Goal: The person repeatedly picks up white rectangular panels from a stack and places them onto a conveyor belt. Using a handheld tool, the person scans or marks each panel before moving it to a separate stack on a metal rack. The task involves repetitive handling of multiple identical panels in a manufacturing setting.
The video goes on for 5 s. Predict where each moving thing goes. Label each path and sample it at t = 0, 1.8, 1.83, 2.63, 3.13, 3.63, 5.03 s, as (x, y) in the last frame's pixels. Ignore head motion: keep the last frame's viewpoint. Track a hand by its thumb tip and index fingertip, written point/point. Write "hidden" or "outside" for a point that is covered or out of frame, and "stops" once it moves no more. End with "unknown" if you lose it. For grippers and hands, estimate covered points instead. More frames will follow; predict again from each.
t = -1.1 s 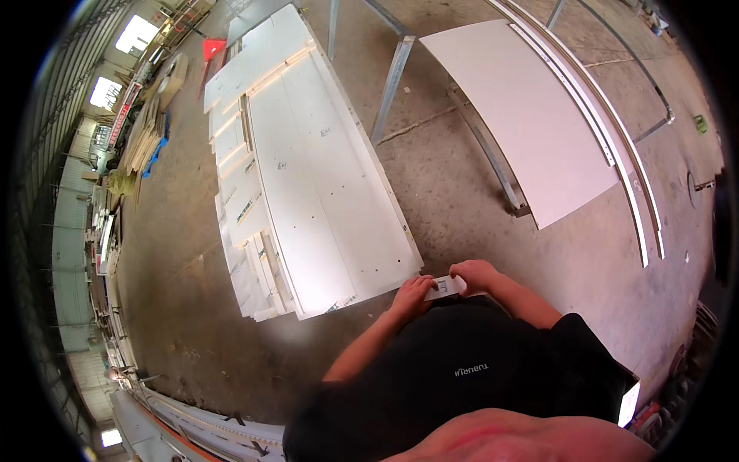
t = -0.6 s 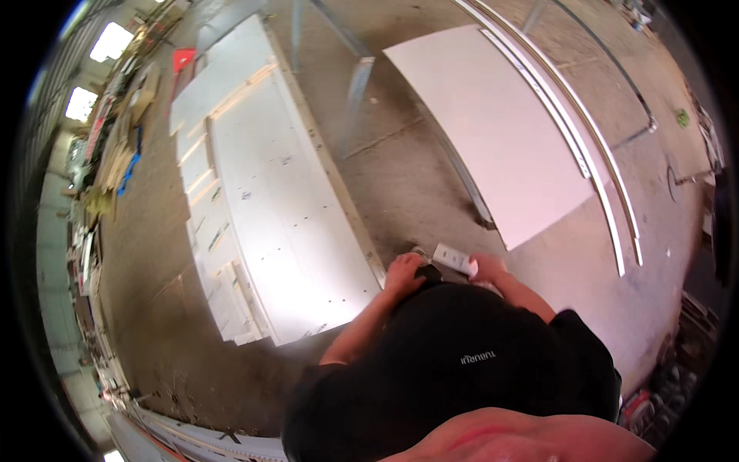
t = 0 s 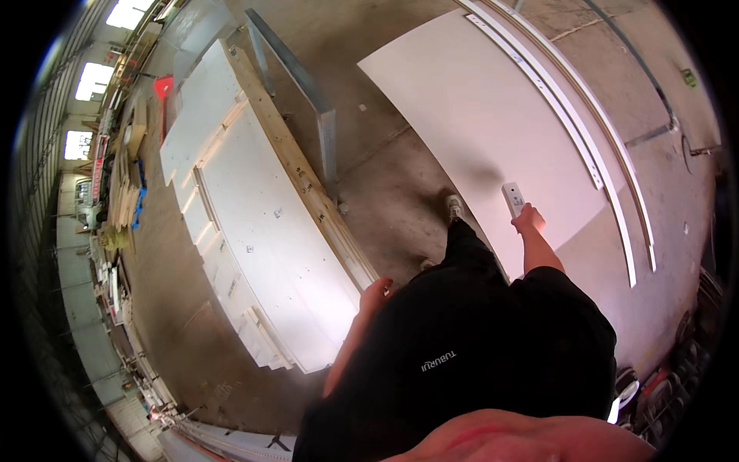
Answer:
white panel with notched corner: hidden (198, 108) (198, 108) (198, 108) (199, 107) (195, 100) (257, 248)
long white drilled panel: hidden hidden hidden (193, 84) (193, 84) (193, 84) (207, 93)
left hand: (398, 292)/(393, 283) (336, 106)/(311, 114) (333, 104)/(310, 113) (284, 80)/(281, 90) (257, 86)/(261, 92) (234, 88)/(233, 93) (285, 101)/(290, 104)
right hand: (517, 223)/(527, 212) (277, 13)/(284, 17) (267, 15)/(272, 19) (245, 97)/(255, 96) (249, 88)/(253, 88) (245, 66)/(245, 71) (240, 83)/(247, 83)

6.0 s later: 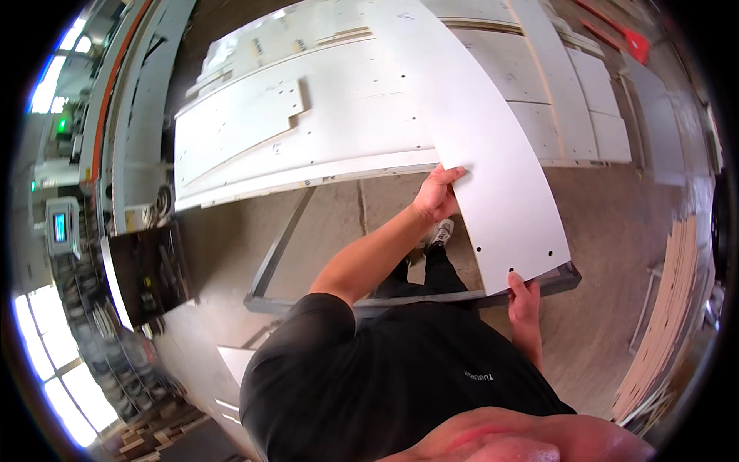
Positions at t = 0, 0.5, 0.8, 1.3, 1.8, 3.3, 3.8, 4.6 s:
long white drilled panel: (479, 133) (348, 146) (306, 140) (267, 130) (267, 130) (267, 130) hidden hidden
long white drilled panel: (563, 87) (563, 87) (563, 87) (563, 87) (573, 121) (474, 139) (319, 146) (271, 123)
left hand: (463, 169)/(467, 156) (346, 176)/(347, 165) (343, 167)/(352, 165) (359, 163)/(364, 166) (429, 238)/(427, 238) (460, 176)/(460, 161) (322, 171)/(328, 163) (360, 167)/(364, 170)
right hand: (513, 274)/(516, 258) (447, 191)/(445, 182) (390, 156)/(388, 153) (523, 148)/(521, 150) (567, 151)/(562, 158) (532, 287)/(534, 278) (432, 183)/(433, 181) (477, 154)/(474, 162)

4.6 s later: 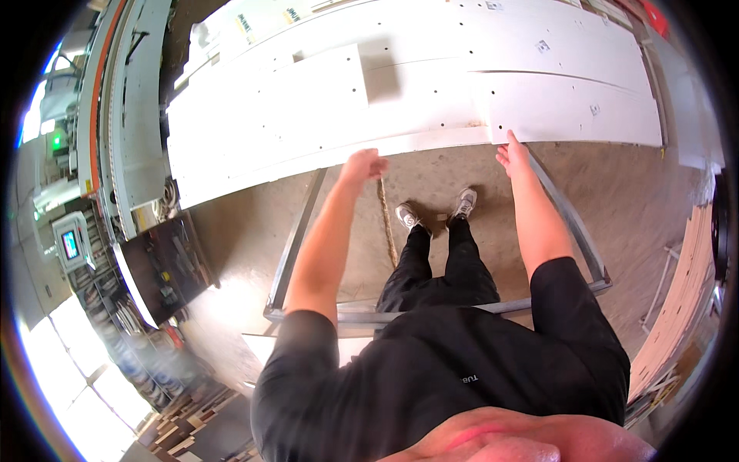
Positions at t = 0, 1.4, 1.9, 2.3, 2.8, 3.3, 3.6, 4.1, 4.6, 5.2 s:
long white drilled panel: (568, 110) (462, 181) (209, 338) (185, 325) (157, 306) (144, 279) (133, 251) (119, 225) (149, 206) (157, 200)
left hand: (375, 152)/(380, 155) (284, 288)/(286, 271) (233, 372)/(225, 347) (219, 340)/(220, 324) (189, 341)/(186, 333) (152, 298)/(152, 292) (135, 266)/(137, 264) (123, 240)/(126, 238) (108, 259)/(109, 260) (97, 270)/(98, 271)
right hand: (506, 131)/(502, 138) (564, 153)/(554, 147) (324, 269)/(308, 255) (214, 288)/(217, 280) (182, 180)/(189, 186) (166, 187)/(183, 182) (168, 191)/(182, 189) (149, 189)/(163, 189) (145, 203)/(158, 201) (147, 205)/(160, 204)

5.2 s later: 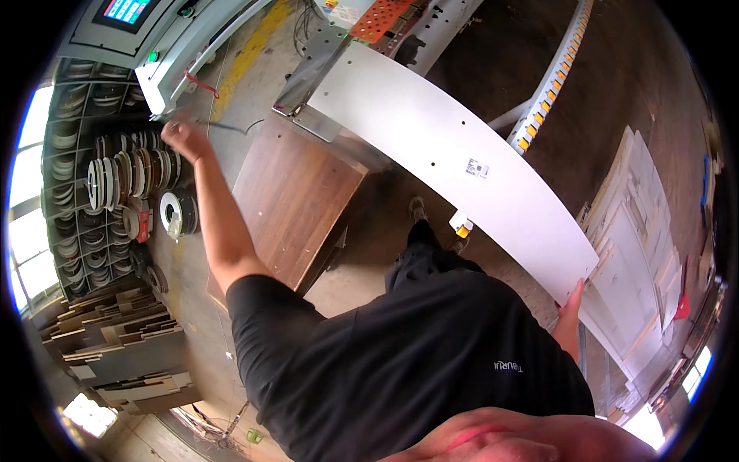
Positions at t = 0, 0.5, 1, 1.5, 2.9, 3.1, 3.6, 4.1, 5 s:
long white drilled panel: (462, 156) (464, 152) (491, 167) (517, 190) (482, 163) (476, 159) (489, 171) (512, 137) (616, 112)
air blow gun with long nozzle and hose: (167, 119) (240, 178) (350, 240) (502, 272) (417, 260) (426, 274) (418, 182) (443, 142) (507, 214)
left hand: (180, 115)/(179, 117) (244, 184)/(227, 185) (348, 239)/(329, 233) (495, 281)/(485, 270) (415, 264)/(412, 261) (420, 278)/(423, 268) (434, 187)/(425, 169) (455, 149)/(449, 134) (502, 224)/(489, 205)
right hand: (583, 276)/(572, 274) (586, 268)/(578, 268) (583, 269)/(576, 265) (589, 271)/(574, 262) (586, 270)/(578, 270) (581, 270)/(570, 272) (571, 267)/(571, 267) (588, 240)/(588, 243) (603, 238)/(593, 235)

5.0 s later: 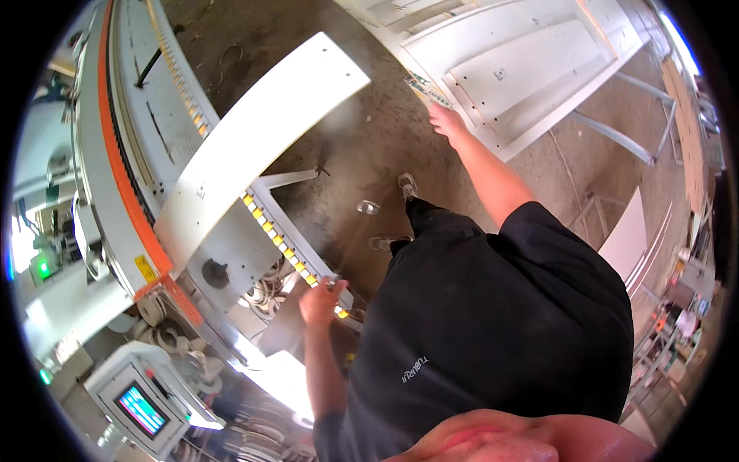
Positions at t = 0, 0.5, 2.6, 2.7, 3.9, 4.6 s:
long white drilled panel: (529, 67) (526, 68) (383, 209) (378, 216) (322, 246) (318, 244)
air blow gun with long nozzle and hose: (331, 282) (358, 276) (273, 300) (271, 307) (329, 334) (366, 360)
left hand: (344, 282)/(329, 280) (369, 272)/(355, 279) (282, 296)/(288, 293) (281, 300)/(287, 298) (334, 332)/(338, 335) (375, 360)/(374, 362)
right hand: (434, 102)/(432, 109) (491, 114)/(489, 126) (502, 137)/(489, 135) (499, 137)/(486, 136) (463, 150)/(450, 155) (443, 153)/(440, 154)

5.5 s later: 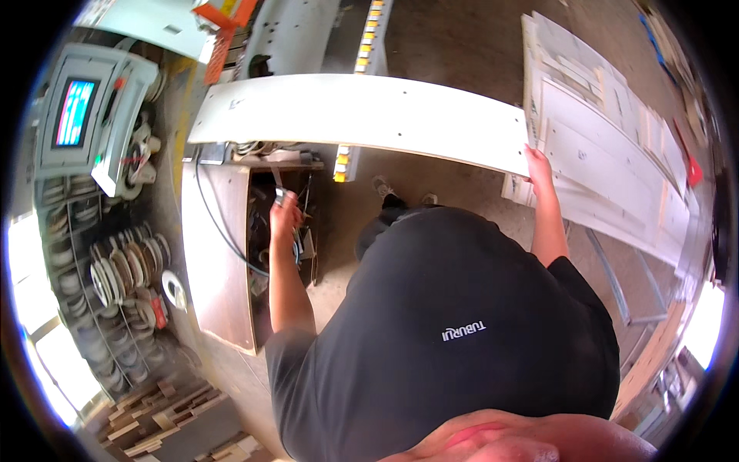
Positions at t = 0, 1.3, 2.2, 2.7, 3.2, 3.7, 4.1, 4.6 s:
long white drilled panel: (375, 112) (355, 81) (395, 13) outside stops
air blow gun with long nozzle and hose: (282, 196) (286, 121) (225, 120) (139, 184) hidden hidden hidden hidden
left hand: (292, 196)/(294, 205) (299, 117)/(297, 111) (226, 128)/(218, 122) (143, 178)/(139, 182) (145, 169)/(142, 166) (315, 85)/(315, 82) (430, 153)/(428, 150) (473, 138)/(470, 138)
right hand: (526, 147)/(523, 154) (504, 131)/(513, 139) (521, 67)/(530, 77) (476, 161)/(481, 161) (461, 191)/(463, 207) (489, 191)/(486, 200) (546, 169)/(537, 174) (533, 161)/(527, 163)

